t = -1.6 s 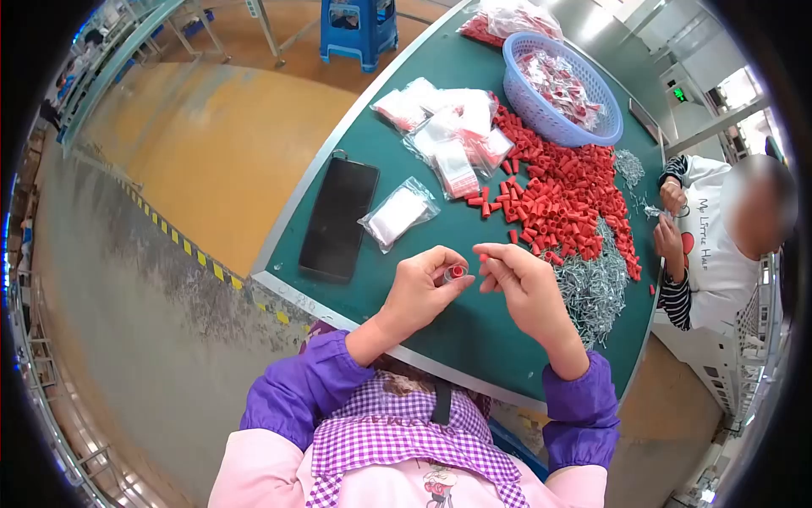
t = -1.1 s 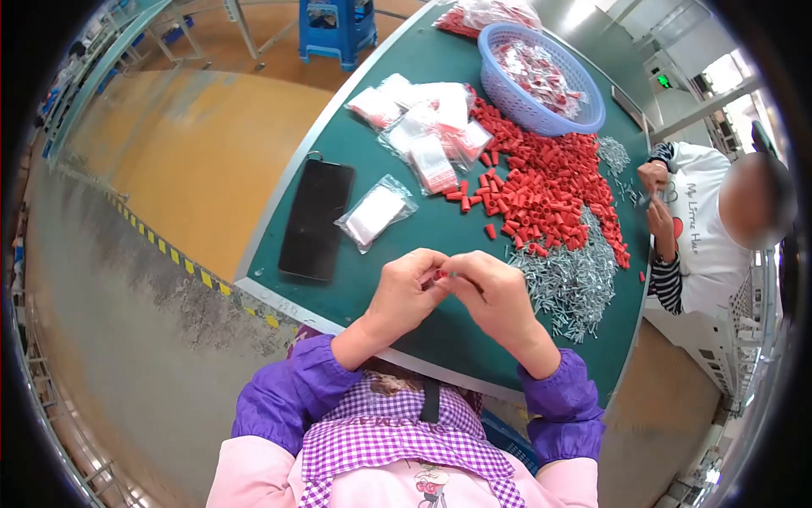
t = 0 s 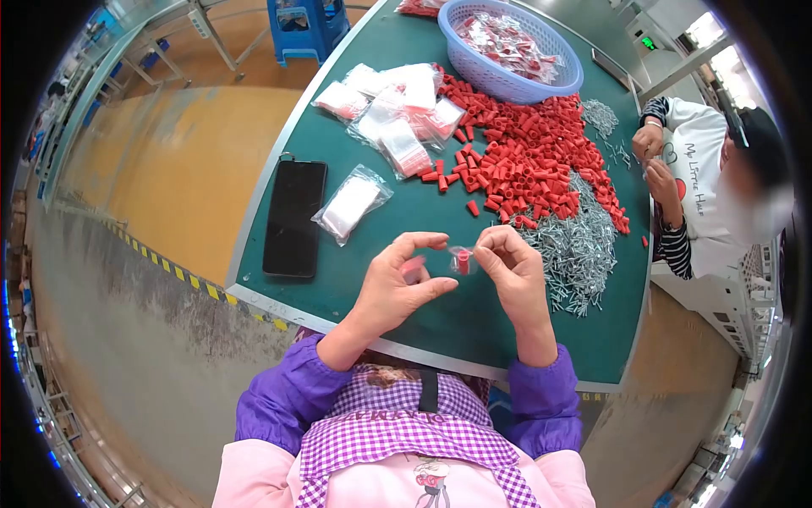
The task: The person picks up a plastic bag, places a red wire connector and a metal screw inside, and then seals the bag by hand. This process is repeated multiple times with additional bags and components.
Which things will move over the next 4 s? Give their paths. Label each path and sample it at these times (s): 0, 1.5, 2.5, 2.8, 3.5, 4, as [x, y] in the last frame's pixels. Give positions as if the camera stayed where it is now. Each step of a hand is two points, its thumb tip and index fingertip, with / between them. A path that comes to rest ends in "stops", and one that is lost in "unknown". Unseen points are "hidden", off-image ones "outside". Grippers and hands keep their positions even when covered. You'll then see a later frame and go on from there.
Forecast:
small clear zip bag: hidden hidden [439, 243] [435, 257] [453, 271] [441, 270]
small stack of clear zip bags: [412, 269] [398, 251] [396, 267] [399, 251] [409, 263] [416, 271]
left hand: [447, 280]/[443, 243] [383, 210]/[399, 206] [400, 219]/[425, 224] [429, 235]/[439, 241] [451, 269]/[453, 263] [452, 274]/[440, 268]
right hand: [476, 254]/[478, 253] [424, 218]/[432, 230] [463, 244]/[457, 248] [446, 266]/[446, 265] [517, 270]/[519, 261] [521, 271]/[517, 257]

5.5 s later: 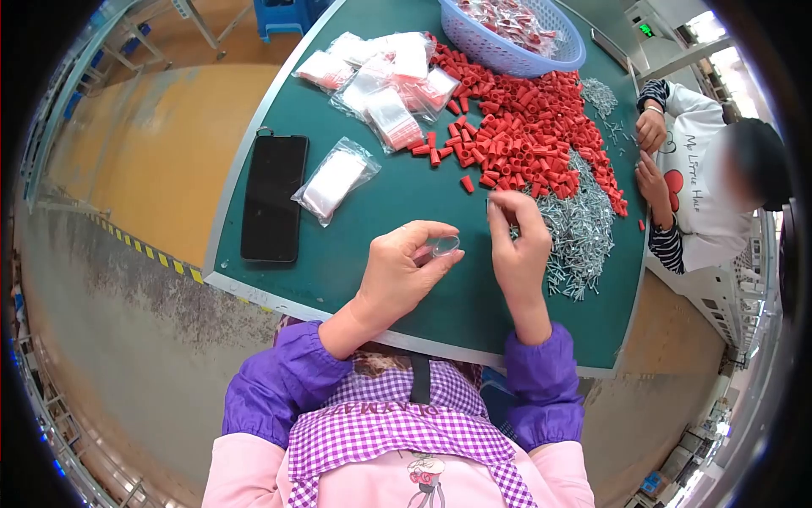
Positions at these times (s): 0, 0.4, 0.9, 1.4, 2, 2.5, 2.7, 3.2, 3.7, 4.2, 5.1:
small clear zip bag: [443, 246] [426, 239] [418, 235] [438, 269] [448, 260] [460, 255] [457, 254] [462, 255] hidden hidden hidden
small stack of clear zip bags: hidden hidden hidden hidden hidden [410, 250] [413, 249] [411, 249] [410, 250] [397, 236] [415, 265]
red wire connector: hidden hidden [444, 209] [449, 274] [452, 267] [454, 261] [454, 261] [458, 258] hidden hidden hidden
left hand: [456, 254]/[452, 234] [440, 248]/[438, 228] [432, 241]/[426, 220] [453, 277]/[449, 250] [460, 273]/[460, 242] [454, 242]/[456, 242] [457, 239]/[459, 237] [464, 242]/[464, 238] [422, 208]/[436, 199] [383, 189]/[404, 178] [431, 205]/[450, 207]
right hand: [494, 211]/[495, 199] [481, 177]/[481, 172] [449, 207]/[448, 198] [458, 281]/[464, 266] [459, 268]/[459, 265] [482, 255]/[481, 241] [478, 249]/[477, 241] [472, 239]/[475, 239] [568, 57]/[566, 48] [453, 171]/[461, 158] [469, 232]/[464, 232]

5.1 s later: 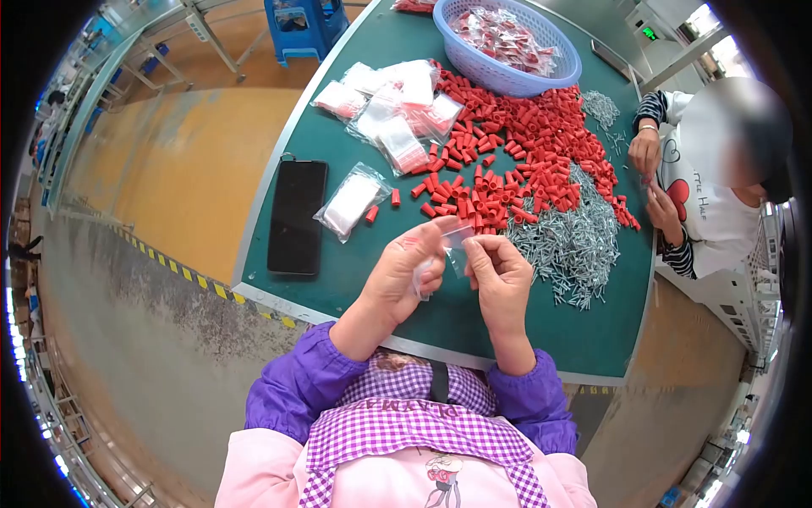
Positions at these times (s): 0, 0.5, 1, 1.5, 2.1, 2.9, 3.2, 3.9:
small clear zip bag: [458, 248] [455, 278] [463, 279] [455, 271] [451, 267] [436, 263] [428, 255] [434, 263]
red wire connector: hidden hidden hidden hidden hidden hidden [465, 225] [440, 258]
left hand: [433, 221]/[453, 223] [457, 263]/[455, 268] [466, 275]/[465, 272] [466, 280]/[459, 270] [463, 273]/[459, 256] [451, 267]/[445, 256] [444, 260]/[437, 246] [449, 267]/[447, 252]
right hand: [470, 245]/[466, 245] [465, 286]/[463, 284] [496, 259]/[508, 250] [505, 253]/[508, 250] [477, 263]/[478, 253] [465, 234]/[467, 223] [469, 239]/[475, 233] [450, 261]/[454, 253]

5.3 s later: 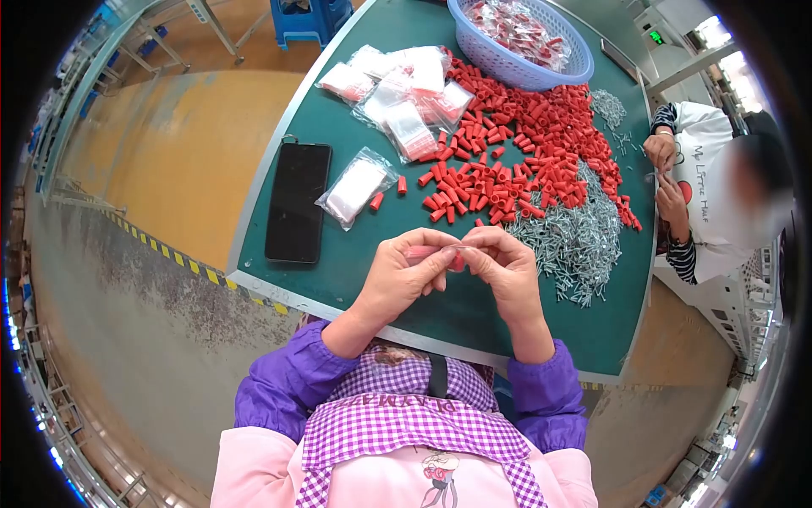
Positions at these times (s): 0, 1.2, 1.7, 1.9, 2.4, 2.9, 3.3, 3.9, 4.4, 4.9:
small clear zip bag: hidden hidden [425, 242] [446, 239] [455, 279] [461, 282] [454, 286] [447, 272] [458, 264] [460, 262]
small stack of clear zip bags: [419, 255] [414, 250] [412, 252] [407, 251] [424, 260] [433, 271] hidden hidden hidden hidden
small metal screw: hidden hidden hidden hidden hidden hidden hidden [525, 234] [529, 224] [481, 255]
left hand: [449, 250]/[457, 246] [410, 206]/[425, 201] [397, 202]/[429, 198] [391, 198]/[424, 200] [455, 253]/[463, 255] [465, 268]/[463, 268] [466, 275]/[467, 270] [470, 280]/[466, 265] [478, 271]/[475, 262] [477, 264]/[472, 252]
right hand: [469, 250]/[467, 242] [548, 97]/[536, 87] [435, 234]/[430, 238] [453, 230]/[445, 240] [463, 266]/[458, 274] [467, 285]/[465, 286] [534, 244]/[535, 235] [527, 237]/[525, 233] [536, 229]/[530, 224] [480, 260]/[480, 248]

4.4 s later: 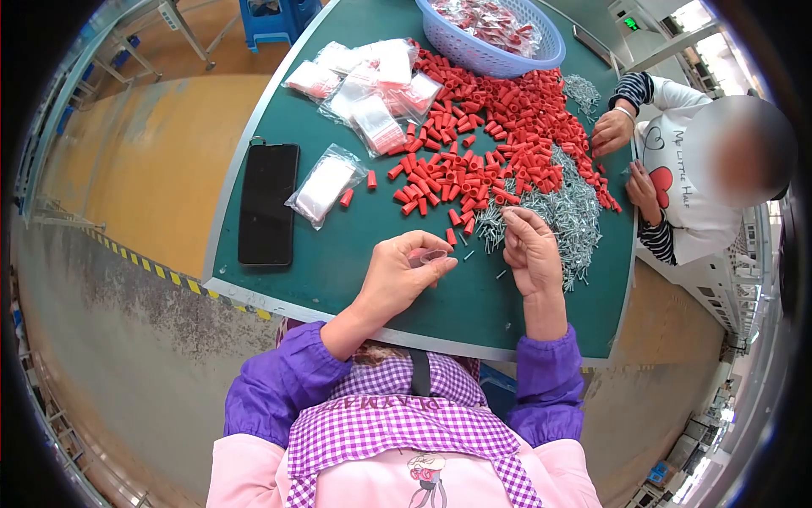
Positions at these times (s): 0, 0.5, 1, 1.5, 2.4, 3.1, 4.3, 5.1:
small clear zip bag: [433, 257] [435, 254] [429, 252] [411, 251] [406, 247] [404, 254] [420, 254] [432, 247]
red wire connector: [452, 236] [452, 236] [452, 236] [439, 239] [412, 245] hidden hidden [430, 252]
small metal screw: [504, 211] [455, 245] hidden hidden hidden hidden hidden hidden
left hand: [454, 261]/[450, 252] [452, 254]/[446, 243] [445, 256]/[438, 240] [437, 256]/[423, 243] [424, 245]/[414, 231] [417, 251]/[418, 233] [419, 246]/[418, 240] [423, 245]/[421, 246]
right hand: [511, 215]/[505, 211] [454, 250]/[454, 239] [481, 236]/[480, 227] [455, 239]/[452, 214] [427, 245]/[423, 237] [419, 245]/[415, 238] [439, 237]/[434, 234] [448, 235]/[445, 236]

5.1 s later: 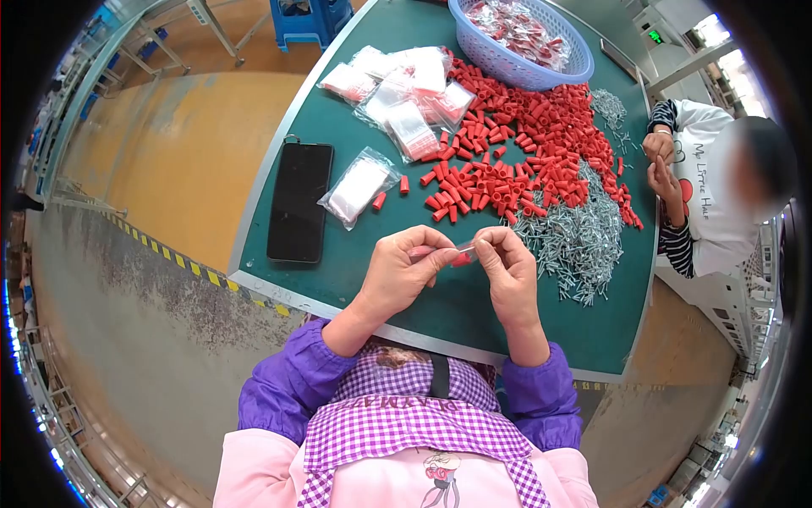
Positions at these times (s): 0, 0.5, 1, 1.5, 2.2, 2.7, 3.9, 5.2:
small clear zip bag: hidden hidden hidden hidden [445, 258] [453, 280] [455, 271] [448, 264]
left hand: [453, 252]/[451, 252] [453, 252]/[452, 249] [450, 248]/[454, 243] [398, 200]/[421, 192] [438, 229]/[450, 225] [461, 262]/[463, 259] [464, 276]/[452, 273] [460, 274]/[457, 252]
right hand: [478, 243]/[475, 244] [472, 245]/[471, 245] [471, 240]/[470, 244] [451, 206]/[453, 215] [453, 243]/[447, 250] [456, 284]/[453, 287] [523, 257]/[529, 256] [504, 247]/[503, 240]

